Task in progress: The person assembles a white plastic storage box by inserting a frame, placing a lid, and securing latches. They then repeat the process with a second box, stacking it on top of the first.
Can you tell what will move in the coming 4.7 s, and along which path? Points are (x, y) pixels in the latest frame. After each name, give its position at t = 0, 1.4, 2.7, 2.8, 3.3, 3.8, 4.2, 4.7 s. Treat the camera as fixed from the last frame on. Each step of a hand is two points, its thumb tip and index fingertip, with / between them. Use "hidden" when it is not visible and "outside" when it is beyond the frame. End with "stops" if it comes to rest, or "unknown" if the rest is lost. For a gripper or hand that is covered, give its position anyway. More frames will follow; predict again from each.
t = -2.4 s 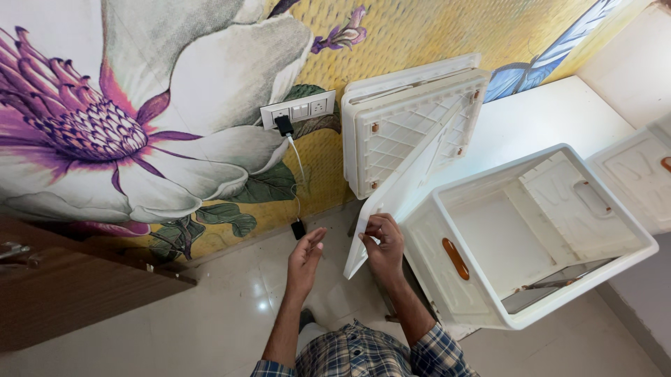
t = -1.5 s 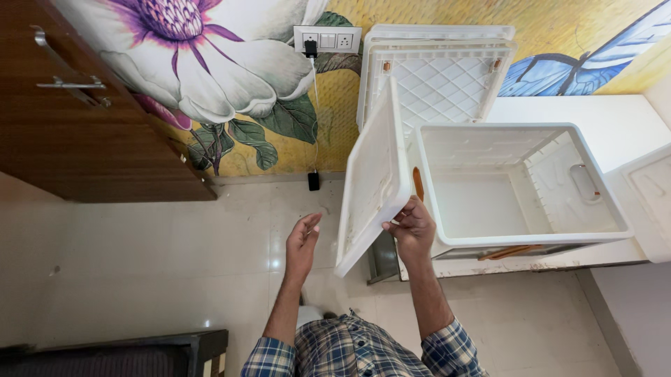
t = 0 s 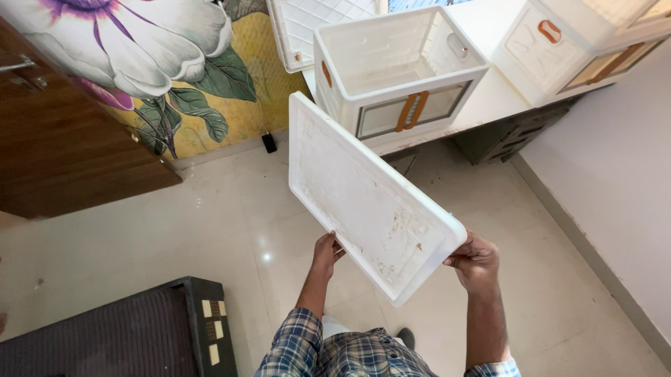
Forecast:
stained white plastic lid: (367, 199) (449, 87) (409, 54) (408, 54) (408, 52) (403, 52) stops
left hand: (333, 232)/(341, 235) (432, 146)/(433, 146) (402, 96)/(402, 99) (401, 97)/(401, 101) (401, 95)/(400, 98) (396, 94)/(396, 99) (397, 90)/(399, 101) (394, 94)/(397, 105)
right hand: (444, 258)/(447, 243) (495, 152)/(499, 144) (470, 76)/(462, 78) (469, 76)/(461, 79) (468, 80)/(460, 82) (463, 76)/(454, 82) (463, 74)/(454, 88) (457, 79)/(450, 93)

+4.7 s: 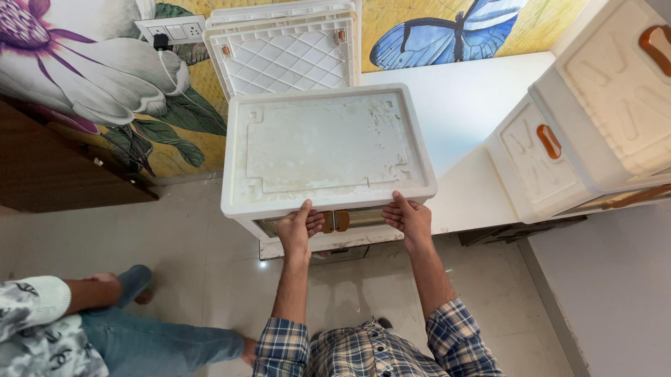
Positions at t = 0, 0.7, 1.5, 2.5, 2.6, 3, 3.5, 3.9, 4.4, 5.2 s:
left hand: (308, 202)/(315, 211) (292, 212)/(289, 215) (259, 190)/(235, 169) (237, 191)/(223, 173) (238, 192)/(224, 174) (241, 196)/(225, 176) (240, 200)/(227, 184) (252, 222)/(246, 210) (277, 237)/(253, 226) (280, 235)/(268, 234)
right hand: (396, 193)/(391, 205) (402, 195)/(410, 202) (408, 182)/(418, 168) (426, 187)/(426, 169) (427, 186)/(427, 169) (429, 189)/(428, 169) (425, 185)/(433, 175) (418, 203)/(424, 193) (395, 232)/(411, 211) (400, 229)/(410, 221)

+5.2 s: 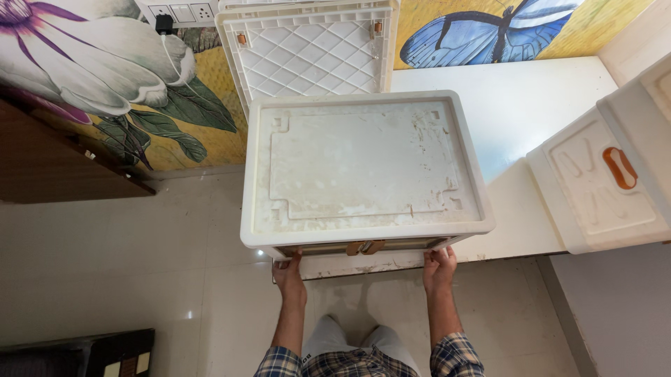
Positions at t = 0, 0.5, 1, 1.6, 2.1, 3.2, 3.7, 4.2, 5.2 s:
stained white plastic lid: (362, 165) (369, 156) (376, 148) (408, 151) (532, 169) (586, 191) (567, 204) stops
white storage box with orange-handled doors: (365, 248) (367, 235) (371, 216) (393, 220) (488, 240) (549, 266) (550, 282) (557, 285) (557, 285)
left hand: (301, 252)/(285, 248) (295, 245)/(297, 242) (285, 245)/(293, 237) (298, 250)/(304, 241) (359, 264)/(359, 252) (420, 269)/(409, 258) (428, 280)/(423, 274) (440, 274)/(437, 276) (463, 266)/(461, 254)
right hand: (435, 247)/(444, 237) (431, 251)/(428, 245) (439, 248)/(441, 237) (452, 252)/(456, 240) (516, 259)/(515, 248) (555, 268)/(549, 262) (554, 269)/(544, 266) (542, 275)/(535, 268) (550, 244)/(538, 243)

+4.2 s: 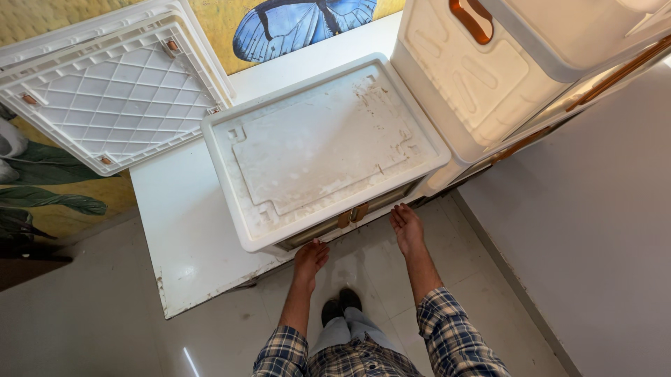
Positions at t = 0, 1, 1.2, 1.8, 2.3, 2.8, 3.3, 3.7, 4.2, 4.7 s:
white storage box with orange-handled doors: (349, 218) (349, 218) (349, 218) (341, 210) (345, 208) (349, 211) (348, 213) (350, 214) (269, 195) (269, 195)
left hand: (317, 239)/(321, 242) (303, 226)/(306, 216) (314, 221)/(315, 209) (336, 212)/(335, 202) (346, 224)/(341, 218) (353, 227)/(348, 220) (346, 217)/(341, 212) (340, 218)/(336, 214) (334, 223)/(332, 217) (319, 253)/(313, 230)
right hand: (401, 207)/(401, 203) (371, 181)/(370, 183) (362, 189)/(362, 186) (357, 203)/(357, 201) (371, 213)/(368, 206) (379, 221)/(377, 215) (362, 211)/(362, 205) (365, 207)/(365, 202) (366, 207)/(370, 206) (357, 228)/(350, 221)

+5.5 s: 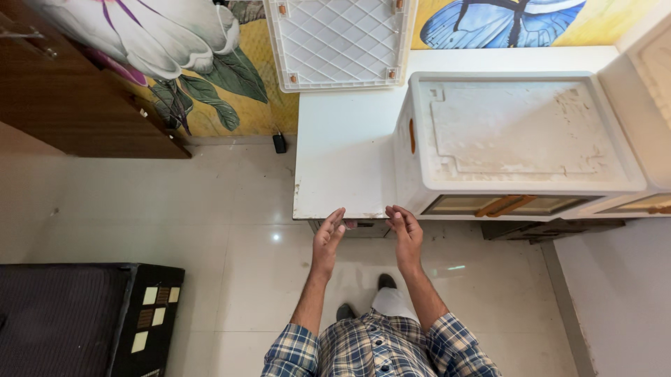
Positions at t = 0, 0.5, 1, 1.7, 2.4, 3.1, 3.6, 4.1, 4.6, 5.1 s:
left hand: (343, 226)/(341, 209) (308, 189)/(304, 175) (275, 159)/(272, 150) (224, 138)/(227, 129) (238, 110)/(242, 100) (269, 50)/(272, 41) (279, 41)/(283, 33) (283, 44)/(284, 34) (284, 53)/(282, 37) (278, 67)/(280, 50)
right hand: (399, 214)/(394, 206) (366, 173)/(361, 169) (337, 142)/(333, 140) (297, 132)/(297, 131) (309, 110)/(310, 108) (330, 28)/(333, 21) (337, 13)/(336, 12) (340, 14)/(338, 11) (343, 24)/(344, 17) (338, 38)/(347, 33)

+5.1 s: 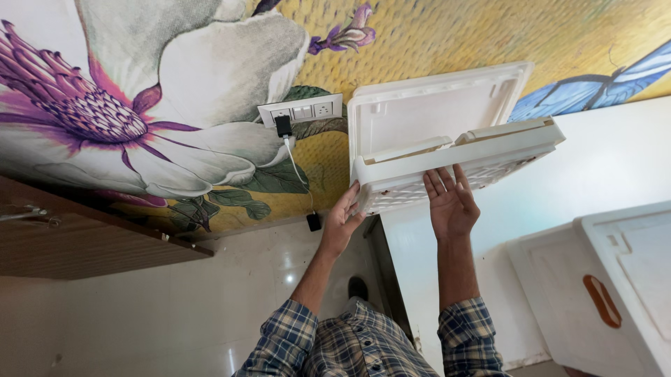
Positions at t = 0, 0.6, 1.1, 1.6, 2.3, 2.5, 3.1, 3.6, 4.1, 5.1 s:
folded white storage box: (456, 168) (464, 200) (467, 210) (460, 219) (447, 218) (443, 214) (439, 218) (446, 221) (446, 233) (437, 334)
left hand: (364, 213)/(356, 183) (372, 267)/(365, 233) (385, 280)/(372, 249) (410, 301)/(391, 273) (397, 294)/(387, 271) (396, 282)/(391, 265) (389, 277)/(402, 264) (401, 284)/(403, 260) (393, 313)/(397, 277) outside
right hand: (460, 185)/(452, 159) (463, 238)/(463, 213) (465, 257)/(468, 231) (493, 265)/(489, 236) (468, 272)/(468, 242) (466, 272)/(467, 245) (513, 257)/(500, 242) (517, 250)/(502, 232) (516, 265)/(505, 246) outside/(505, 356)

